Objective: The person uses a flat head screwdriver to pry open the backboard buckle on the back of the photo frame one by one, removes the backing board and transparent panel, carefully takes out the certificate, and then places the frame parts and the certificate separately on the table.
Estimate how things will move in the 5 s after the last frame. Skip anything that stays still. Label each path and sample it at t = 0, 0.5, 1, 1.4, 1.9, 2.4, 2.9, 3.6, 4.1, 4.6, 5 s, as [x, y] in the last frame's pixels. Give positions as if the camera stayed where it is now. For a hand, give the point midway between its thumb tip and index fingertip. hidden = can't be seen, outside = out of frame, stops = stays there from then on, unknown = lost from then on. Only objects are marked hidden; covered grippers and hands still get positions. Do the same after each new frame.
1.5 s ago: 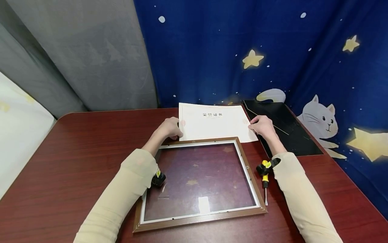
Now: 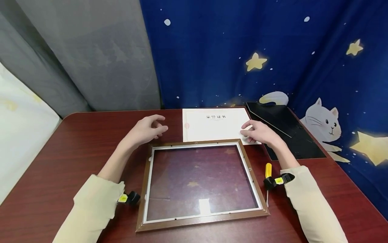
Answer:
brown wooden photo frame: [200, 182] [200, 182] [200, 182] [200, 181] [196, 176] [196, 175] [196, 174] [197, 179] stops
transparent plastic panel: [200, 181] [200, 181] [200, 181] [200, 181] [196, 175] [196, 173] [196, 173] [197, 177] [198, 179] [199, 177] [199, 176]
left hand: [163, 124] [148, 138] [151, 157] [148, 154] [147, 143] [146, 140] [146, 142] [151, 156] [148, 155] [151, 152] [154, 150]
right hand: [239, 131] [236, 141] [234, 144] stops

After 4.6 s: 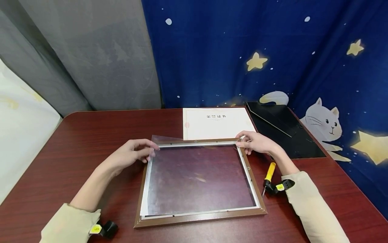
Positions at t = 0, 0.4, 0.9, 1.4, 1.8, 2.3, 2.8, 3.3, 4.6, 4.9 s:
transparent plastic panel: [199, 175] [199, 175] [191, 169] [182, 155] [165, 127] [137, 107] [131, 110] [134, 120] [140, 130] [140, 130]
left hand: [152, 151] [154, 149] [149, 147] [139, 133] [117, 114] [87, 96] [83, 97] [88, 108] [101, 119] [102, 122]

